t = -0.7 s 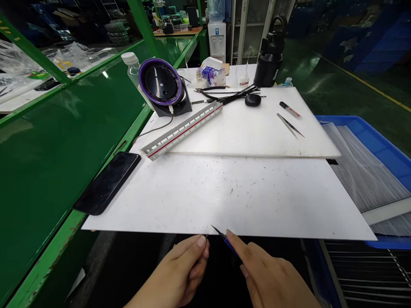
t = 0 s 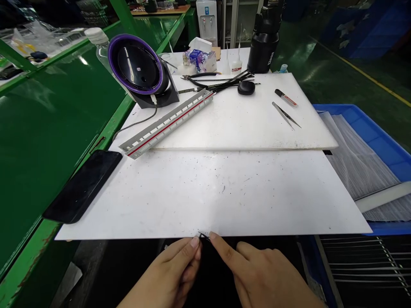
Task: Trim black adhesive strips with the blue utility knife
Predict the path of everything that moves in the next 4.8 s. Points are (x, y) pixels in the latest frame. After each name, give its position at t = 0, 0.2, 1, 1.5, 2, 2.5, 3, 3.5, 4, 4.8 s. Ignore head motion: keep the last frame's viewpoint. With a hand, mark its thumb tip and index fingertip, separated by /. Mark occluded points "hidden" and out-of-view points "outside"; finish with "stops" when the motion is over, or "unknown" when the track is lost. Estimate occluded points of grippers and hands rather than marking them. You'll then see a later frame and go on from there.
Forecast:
blue utility knife: (217, 246) (218, 244) (234, 253) (227, 246) (233, 250) (234, 250) (233, 251) (233, 250) (233, 253) (233, 254)

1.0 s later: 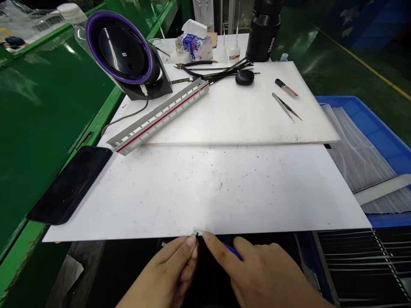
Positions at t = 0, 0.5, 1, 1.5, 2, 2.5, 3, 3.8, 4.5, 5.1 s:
blue utility knife: (231, 251) (225, 245) (230, 248) (231, 248) (230, 249) (230, 248) (230, 251) (230, 252) (232, 247) (226, 249)
long black adhesive strip: (196, 240) (197, 240) (197, 239) (196, 240) (196, 240) (197, 241) (196, 239) (196, 239) (181, 279) (196, 240)
left hand: (201, 234)/(188, 271) (196, 232)/(186, 271) (195, 232)/(186, 270) (197, 232)/(186, 270) (196, 232)/(185, 270) (197, 233)/(184, 269) (194, 234)/(184, 270) (197, 234)/(183, 270) (197, 242)/(204, 258) (200, 233)/(195, 259)
right hand: (240, 267)/(206, 235) (237, 268)/(207, 233) (239, 270)/(206, 233) (238, 269)/(207, 233) (239, 273)/(206, 234) (240, 271)/(207, 233) (240, 275)/(206, 235) (240, 277)/(206, 233) (240, 269)/(213, 230) (235, 272)/(206, 231)

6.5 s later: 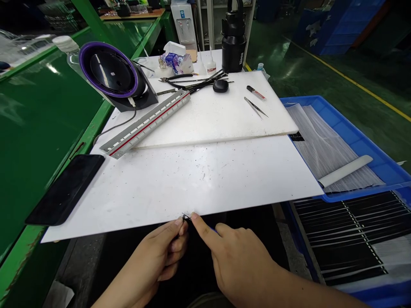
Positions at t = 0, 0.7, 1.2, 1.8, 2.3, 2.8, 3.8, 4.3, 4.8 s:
right hand: (220, 250)/(192, 215) (221, 250)/(193, 217) (225, 249)/(193, 217) (222, 244)/(194, 216) (224, 251)/(193, 218) (228, 249)/(196, 219) (224, 247)/(195, 217) (227, 246)/(195, 217) (221, 245)/(193, 215)

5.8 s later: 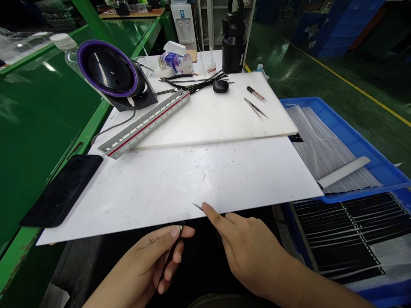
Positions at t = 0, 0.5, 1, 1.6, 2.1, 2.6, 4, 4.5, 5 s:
blue utility knife: (222, 220) (219, 224) (217, 227) (213, 229) (215, 228) (215, 228) (212, 233) stops
long black adhesive strip: (172, 251) (165, 260) (180, 228) (184, 224) stops
left hand: (182, 225)/(190, 232) (180, 229)/(186, 230) (185, 220)/(186, 239) (186, 218)/(179, 244) (185, 218)/(171, 253) (184, 218)/(170, 253) (185, 218)/(182, 251) (186, 218)/(181, 252) (186, 218)/(183, 249)
right hand: (227, 233)/(203, 205) (224, 238)/(200, 210) (222, 243)/(196, 214) (220, 245)/(192, 216) (221, 250)/(193, 217) (223, 247)/(194, 217) (220, 258)/(192, 217) stops

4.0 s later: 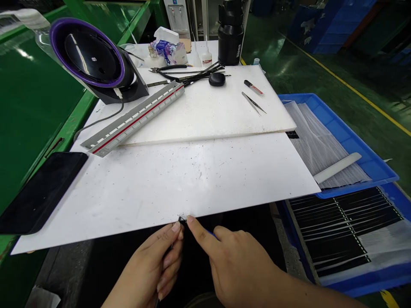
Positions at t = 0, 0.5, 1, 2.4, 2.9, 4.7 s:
blue utility knife: (209, 234) (210, 233) (210, 233) (218, 224) (231, 230) (225, 175)
long black adhesive strip: (180, 224) (181, 224) (180, 223) (164, 253) (171, 235) hidden
gray triangular ruler with red stripe: (134, 118) (134, 118) (134, 118) (134, 118) (134, 118) (119, 120)
left hand: (181, 220)/(177, 254) (181, 220)/(176, 256) (181, 220)/(179, 252) (181, 242)/(175, 259) (178, 230)/(186, 240) (88, 160)/(95, 157)
right hand: (218, 259)/(188, 218) (218, 258)/(189, 219) (219, 260)/(188, 219) (226, 244)/(197, 214) (240, 250)/(212, 219) unknown

